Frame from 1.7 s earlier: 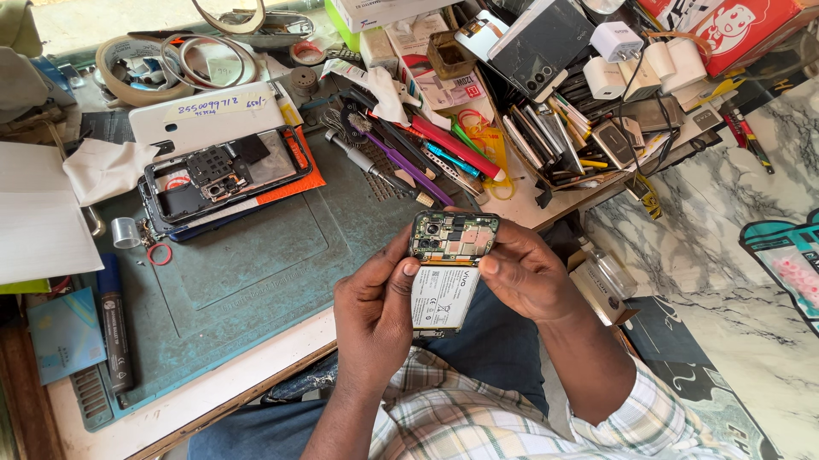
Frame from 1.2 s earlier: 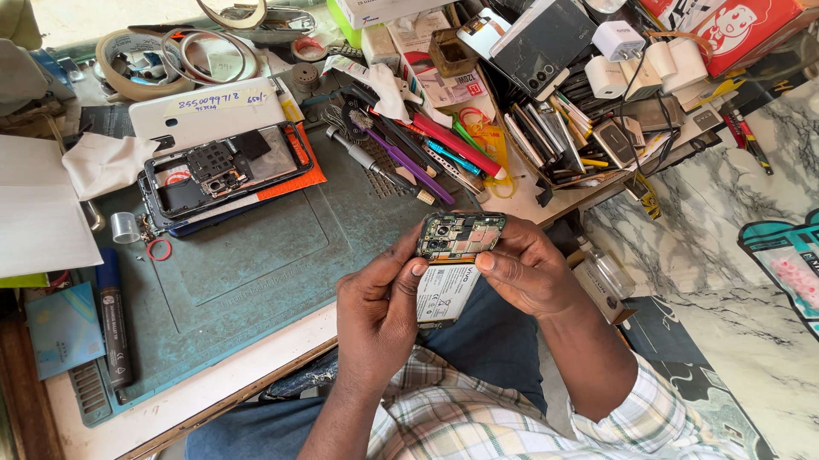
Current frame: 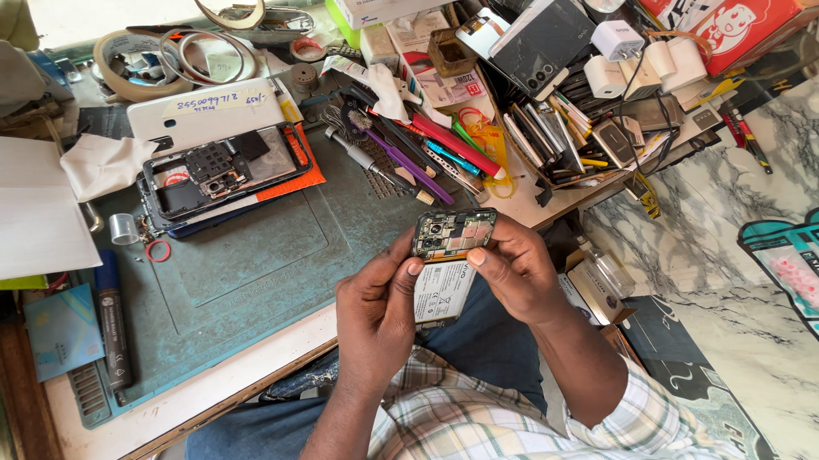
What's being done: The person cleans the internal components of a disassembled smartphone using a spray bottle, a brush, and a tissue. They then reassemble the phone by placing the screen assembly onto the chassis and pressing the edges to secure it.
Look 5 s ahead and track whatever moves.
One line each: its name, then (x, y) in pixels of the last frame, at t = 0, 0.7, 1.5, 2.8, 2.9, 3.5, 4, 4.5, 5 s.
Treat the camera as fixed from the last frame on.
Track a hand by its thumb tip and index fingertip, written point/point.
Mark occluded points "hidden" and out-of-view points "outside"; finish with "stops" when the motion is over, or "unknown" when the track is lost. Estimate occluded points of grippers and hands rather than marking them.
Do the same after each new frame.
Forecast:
opened smartphone with exposed battery and circuit board: (447, 264) (442, 266) (434, 271) (408, 242) (402, 237) (383, 220) (384, 215) stops
left hand: (420, 260)/(426, 228) (429, 260)/(424, 233) (421, 262)/(416, 244) (380, 245)/(328, 182) (374, 244)/(323, 179) (354, 199)/(317, 153) (371, 228)/(371, 213) (371, 234)/(380, 227) (374, 240)/(381, 234)
right hand: (480, 255)/(460, 239) (469, 252)/(449, 231) (458, 264)/(443, 243) (424, 294)/(409, 215) (423, 286)/(399, 215) (400, 262)/(383, 195) (393, 255)/(380, 189) (387, 262)/(379, 188) (388, 267)/(382, 188)

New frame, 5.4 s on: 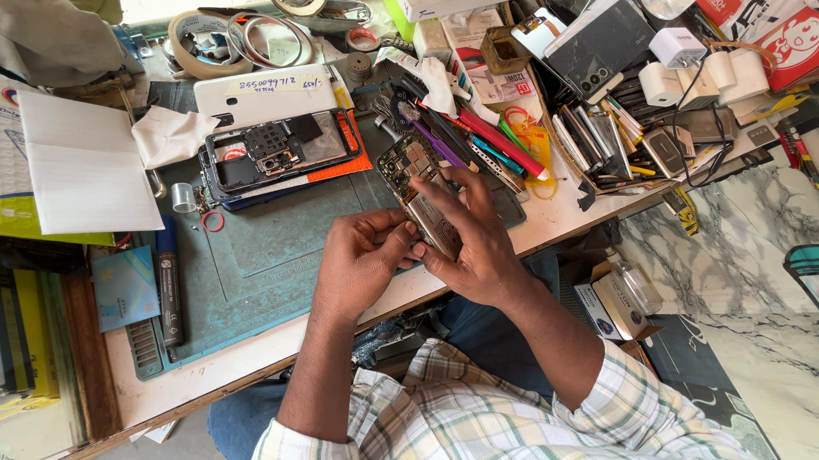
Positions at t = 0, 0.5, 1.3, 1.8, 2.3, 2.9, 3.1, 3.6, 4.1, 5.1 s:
right hand: (413, 249)/(421, 180) (417, 246)/(416, 180) (412, 252)/(429, 169) (411, 254)/(426, 174) (410, 255)/(427, 173) (410, 255)/(428, 172) (411, 254)/(427, 172) (413, 255)/(428, 171) (411, 254)/(430, 171) (458, 221)/(442, 154)

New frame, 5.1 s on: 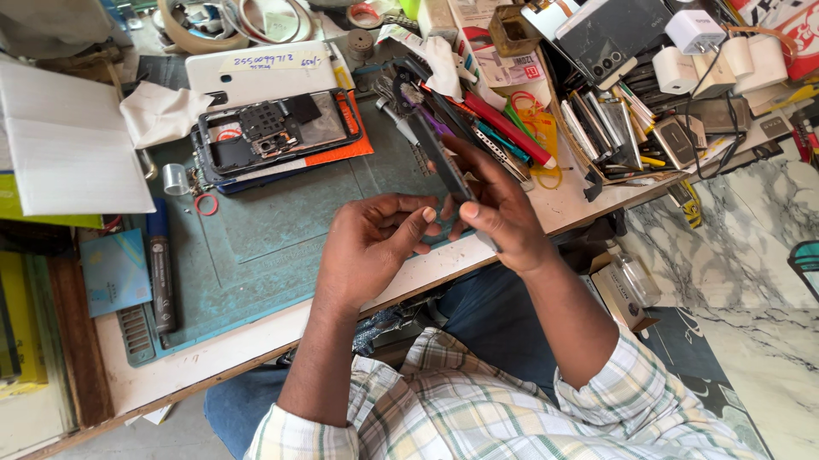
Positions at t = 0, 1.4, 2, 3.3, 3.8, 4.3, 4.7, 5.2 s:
opened smartphone with exposed battery and circuit board: (450, 176) (435, 190) (447, 183) (358, 224) (356, 219) (359, 222) (365, 223) (364, 231)
left hand: (431, 213)/(435, 206) (420, 217)/(427, 209) (440, 237)/(441, 227) (298, 253)/(300, 243) (302, 255)/(300, 243) (296, 255)/(299, 249) (294, 252)/(296, 247) (249, 244)/(254, 244)
right hand: (469, 210)/(452, 139) (426, 244)/(446, 153) (452, 232)/(461, 143) (381, 258)/(335, 186) (425, 204)/(418, 191) (428, 198)/(420, 186) (430, 202)/(420, 195) (437, 196)/(426, 196)

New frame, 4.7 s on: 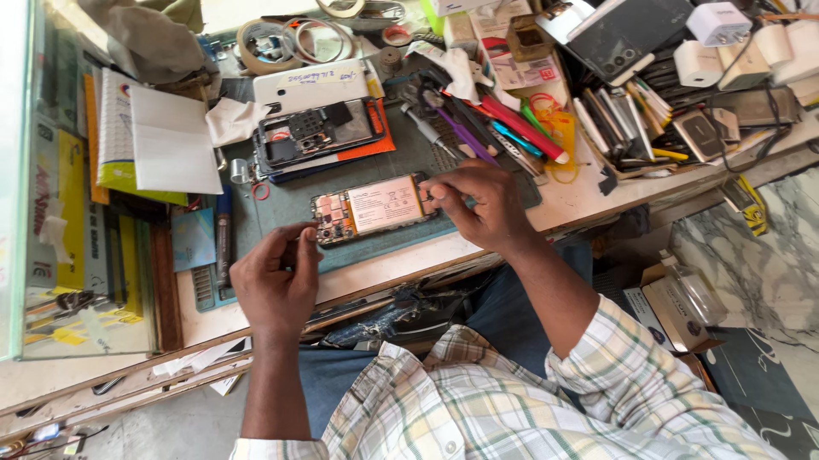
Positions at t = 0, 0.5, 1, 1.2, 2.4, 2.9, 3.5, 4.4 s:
left hand: (309, 228)/(312, 225) (270, 218)/(278, 220) (315, 238)/(305, 220) (339, 241)/(319, 208) (342, 249)/(331, 227) (354, 252)/(339, 242) (363, 254)/(335, 223) (351, 247)/(329, 220)
right hand: (431, 190)/(426, 184) (440, 184)/(434, 186) (451, 171)/(437, 183) (448, 170)/(437, 182) (429, 177)/(429, 188) (426, 179)/(428, 189) (419, 185)/(426, 184) (329, 125)/(316, 104)

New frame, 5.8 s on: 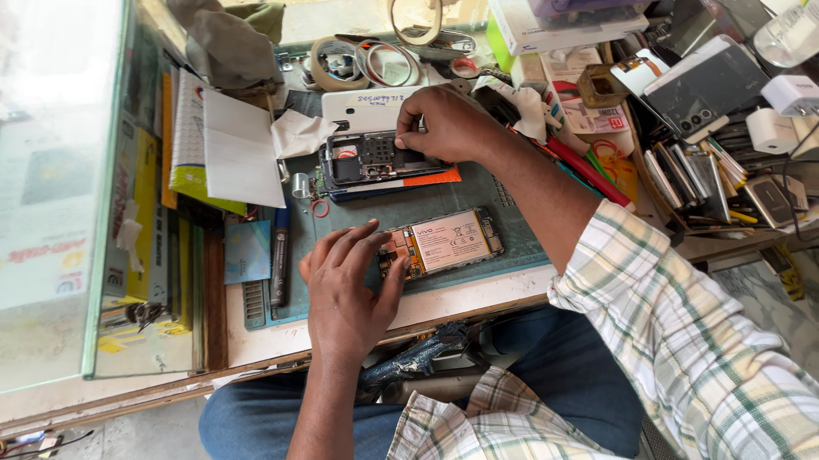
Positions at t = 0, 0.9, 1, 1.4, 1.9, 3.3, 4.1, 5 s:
black motherboard cover plate: (381, 155) (385, 157) (386, 157) (393, 152) (441, 231) (401, 258) stops
left hand: (402, 263)/(386, 237) (401, 261)/(385, 234) (398, 260)/(386, 236) (392, 257)/(384, 236) (343, 249)/(361, 223) (335, 250)/(350, 225) (363, 253)/(362, 228) (387, 261)/(384, 229)
right hand: (399, 145)/(408, 139) (393, 189)/(377, 139) (393, 188)/(378, 139) (401, 184)/(387, 134) (445, 263)/(424, 216) (419, 289)/(392, 247) (420, 286)/(393, 242) (416, 277)/(402, 240)

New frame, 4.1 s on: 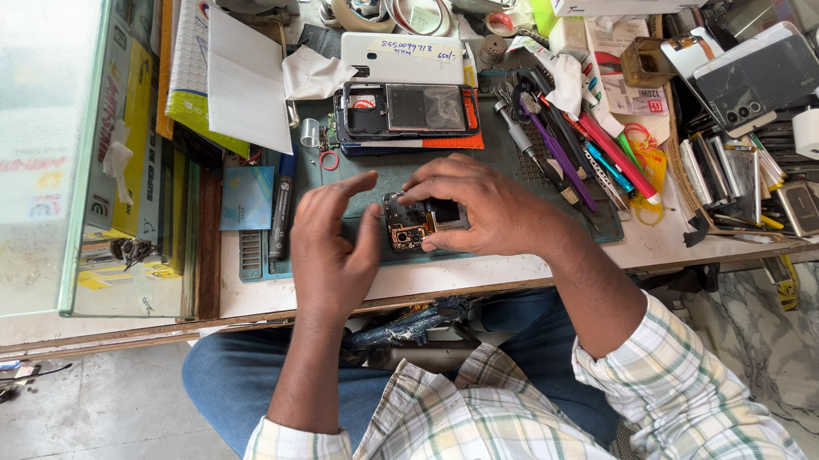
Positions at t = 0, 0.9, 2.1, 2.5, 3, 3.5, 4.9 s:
black motherboard cover plate: (412, 220) (415, 217) (433, 209) stops
gray precision screwdriver: (520, 138) (520, 138) (520, 136) (553, 96) (465, 188) (453, 199) (439, 203)
left hand: (372, 208)/(373, 181) (394, 221)/(395, 186) (408, 228)/(405, 194) (423, 224)/(418, 193) stops
right hand: (427, 250)/(404, 201) (423, 241)/(413, 200) (521, 156)/(531, 135) (540, 108)/(568, 47) (459, 208)/(485, 133) (449, 219)/(464, 153) (433, 222)/(428, 171)

